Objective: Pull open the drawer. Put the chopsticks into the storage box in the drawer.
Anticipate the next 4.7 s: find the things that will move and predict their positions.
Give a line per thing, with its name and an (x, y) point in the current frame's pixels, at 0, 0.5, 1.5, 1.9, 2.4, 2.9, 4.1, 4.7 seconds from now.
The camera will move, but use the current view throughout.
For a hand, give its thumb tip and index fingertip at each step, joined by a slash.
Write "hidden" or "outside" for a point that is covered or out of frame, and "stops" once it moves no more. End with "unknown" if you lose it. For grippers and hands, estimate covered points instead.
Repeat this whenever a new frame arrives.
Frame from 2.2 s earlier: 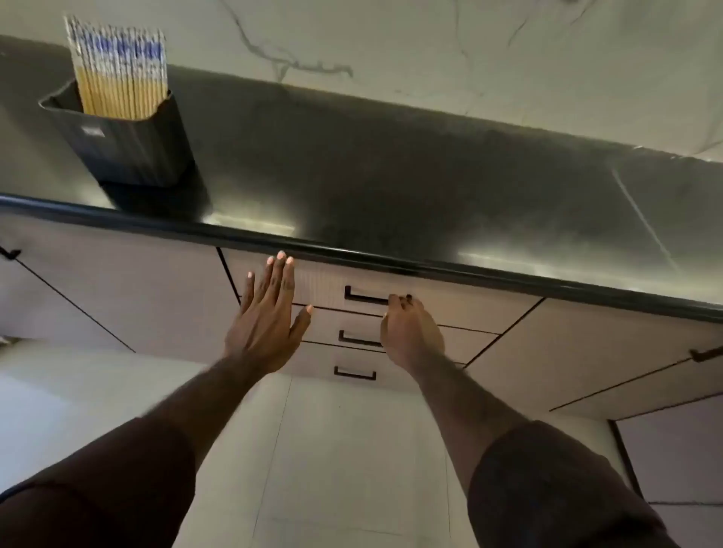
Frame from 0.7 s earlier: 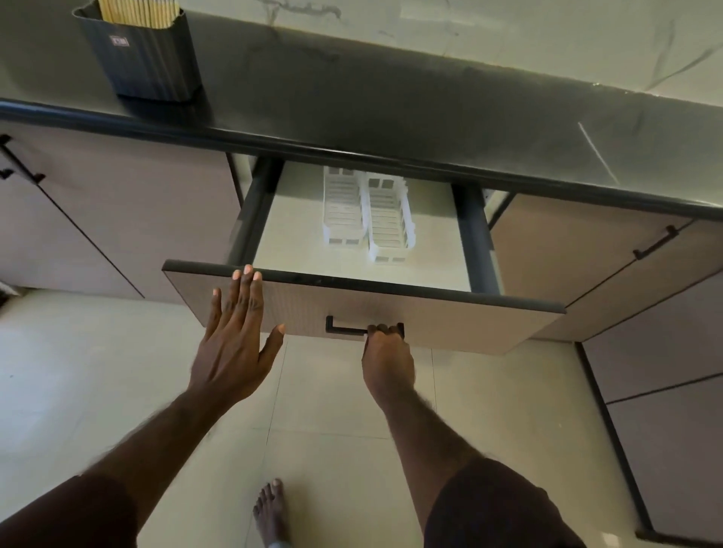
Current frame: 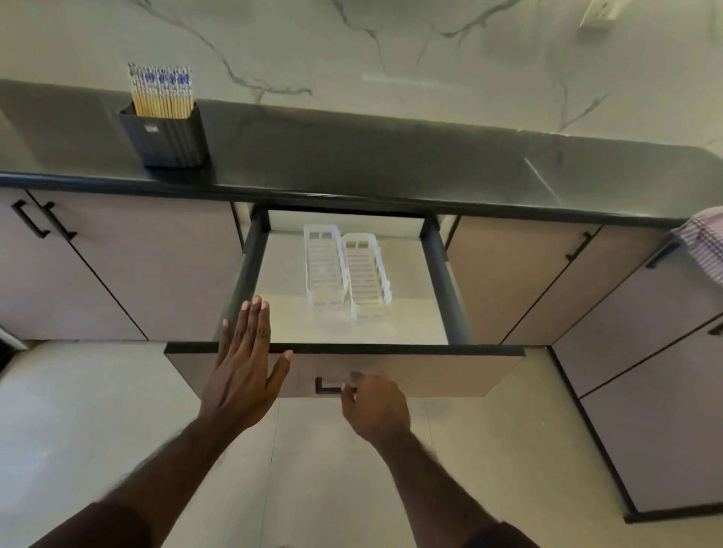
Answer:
bunch of blue-patterned wooden chopsticks: hidden hidden (148, 120) (148, 120) (145, 119) (98, 30) (324, 277) (318, 289)
left hand: (288, 352)/(263, 306) (152, 172)/(113, 110) (90, 64)/(75, 32) (135, 82)/(127, 72) (138, 85)/(138, 79) outside (318, 244)/(317, 242) (322, 278)/(324, 269)
right hand: (346, 384)/(350, 379) (198, 170)/(216, 169) (110, 72)/(121, 66) (131, 89)/(140, 87) (129, 90)/(136, 84) (94, 50)/(97, 39) (321, 269)/(324, 275) (321, 279)/(322, 283)

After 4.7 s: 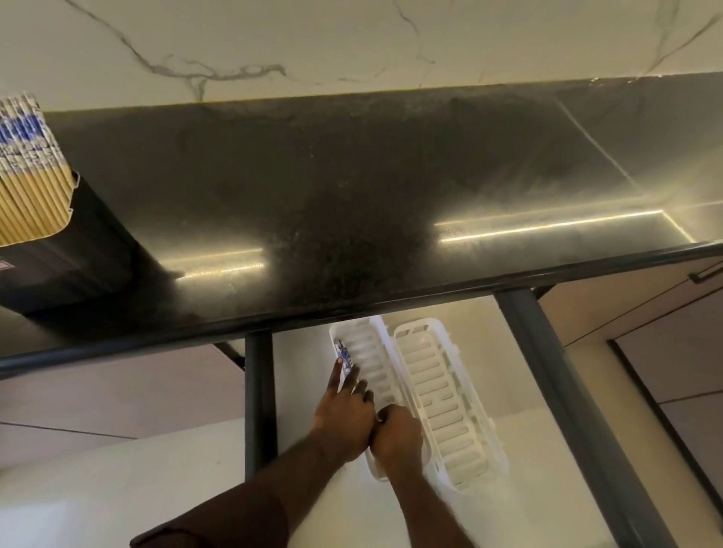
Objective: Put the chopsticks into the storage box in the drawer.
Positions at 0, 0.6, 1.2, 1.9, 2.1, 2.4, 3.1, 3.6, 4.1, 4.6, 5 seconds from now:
bunch of blue-patterned wooden chopsticks: hidden hidden hidden outside outside outside (89, 185) (394, 404) (376, 396) (370, 406) (369, 410)
left hand: (379, 418)/(373, 388) (336, 352)/(345, 316) outside outside outside outside outside (380, 359)/(375, 353) (377, 380)/(374, 360) (379, 397)/(373, 360) (376, 396)/(377, 370)
right hand: (377, 419)/(378, 417) (360, 355)/(370, 340) outside outside outside outside (61, 259)/(57, 248) (398, 446)/(397, 441) (370, 417)/(383, 404) (380, 404)/(380, 398) (383, 413)/(383, 404)

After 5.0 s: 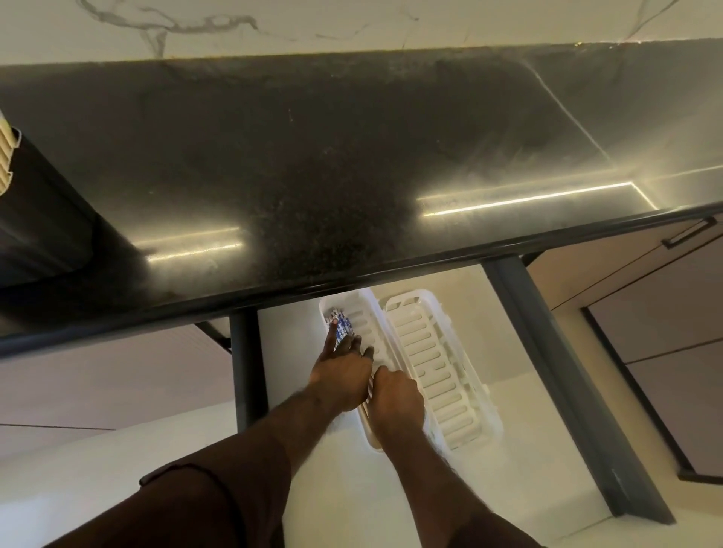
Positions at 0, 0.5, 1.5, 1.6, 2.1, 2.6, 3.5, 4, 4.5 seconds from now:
bunch of blue-patterned wooden chopsticks: (363, 384) (366, 367) (366, 367) (366, 367) (366, 367) (366, 367) hidden hidden hidden
bunch of blue-patterned wooden chopsticks: hidden hidden hidden hidden outside outside outside (407, 443) (382, 375)
left hand: (370, 369)/(370, 344) (366, 353)/(373, 330) outside outside outside outside (62, 96)/outside (385, 353)/(349, 298) (374, 344)/(370, 340)
right hand: (378, 385)/(377, 377) (376, 352)/(387, 351) outside outside outside outside (165, 329)/(169, 333) (422, 463)/(410, 477) (377, 382)/(394, 379)

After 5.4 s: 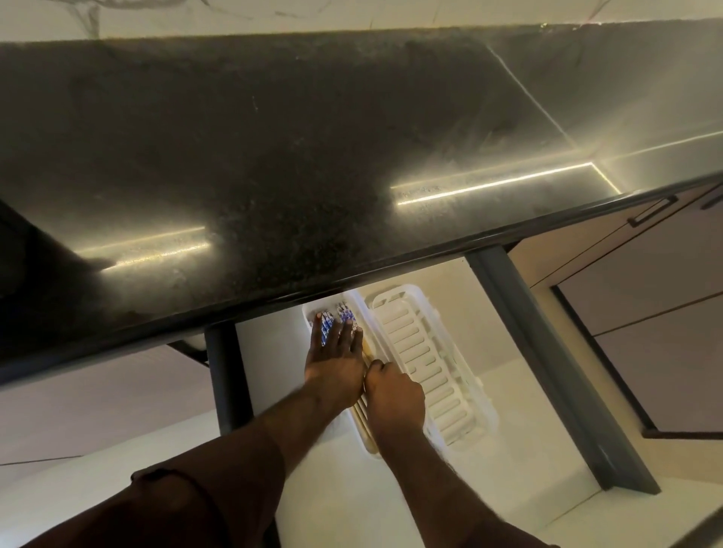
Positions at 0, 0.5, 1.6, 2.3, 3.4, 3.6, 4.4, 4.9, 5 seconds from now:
bunch of blue-patterned wooden chopsticks: (361, 375) (364, 375) outside hidden hidden hidden hidden hidden hidden
bunch of blue-patterned wooden chopsticks: hidden hidden hidden outside outside outside hidden (663, 517) (620, 468)

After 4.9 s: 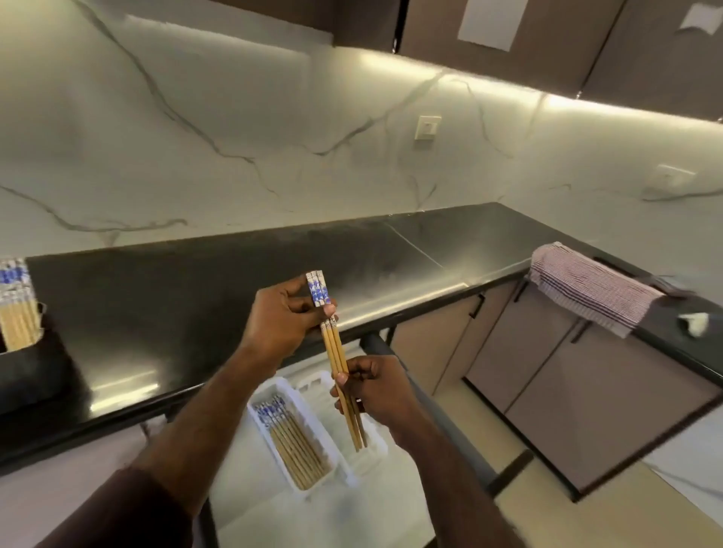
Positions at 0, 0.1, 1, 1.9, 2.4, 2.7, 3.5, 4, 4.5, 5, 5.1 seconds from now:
bunch of blue-patterned wooden chopsticks: (337, 359) (355, 373) (332, 426) (332, 432) (334, 438) stops
left hand: (332, 311)/(325, 281) (348, 329)/(346, 314) (322, 409)/(315, 388) (329, 424)/(328, 407) (333, 408)/(336, 400) (346, 385)/(350, 363) outside outside outside outside outside
right hand: (336, 376)/(331, 381) (356, 388)/(351, 394) (331, 426)/(336, 426) (333, 428)/(334, 425) (345, 410)/(345, 406) (359, 400)/(360, 391) (3, 333)/(11, 319) outside outside outside outside

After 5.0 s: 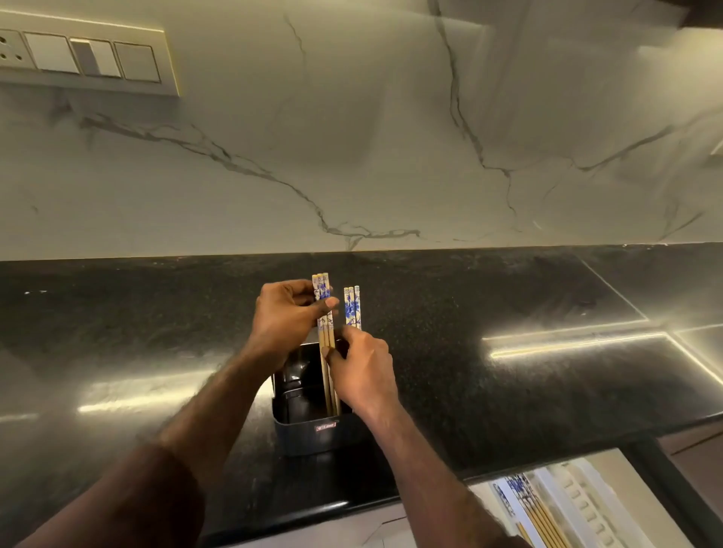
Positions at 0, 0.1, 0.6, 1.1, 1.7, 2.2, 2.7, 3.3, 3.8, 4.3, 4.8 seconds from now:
bunch of blue-patterned wooden chopsticks: (328, 345) (324, 334) (394, 336) outside outside outside outside outside outside outside hidden
left hand: (334, 303)/(332, 290) (332, 286)/(330, 270) (419, 267)/(409, 243) outside/(716, 422) (707, 525)/(690, 507) (632, 520)/(614, 507) (607, 547)/(587, 506) (611, 541)/(587, 510) outside/(642, 512) outside outside/(722, 495)
right hand: (326, 344)/(328, 338) (322, 342)/(321, 335) (382, 376)/(378, 364) outside outside outside outside outside/(609, 545) outside outside outside

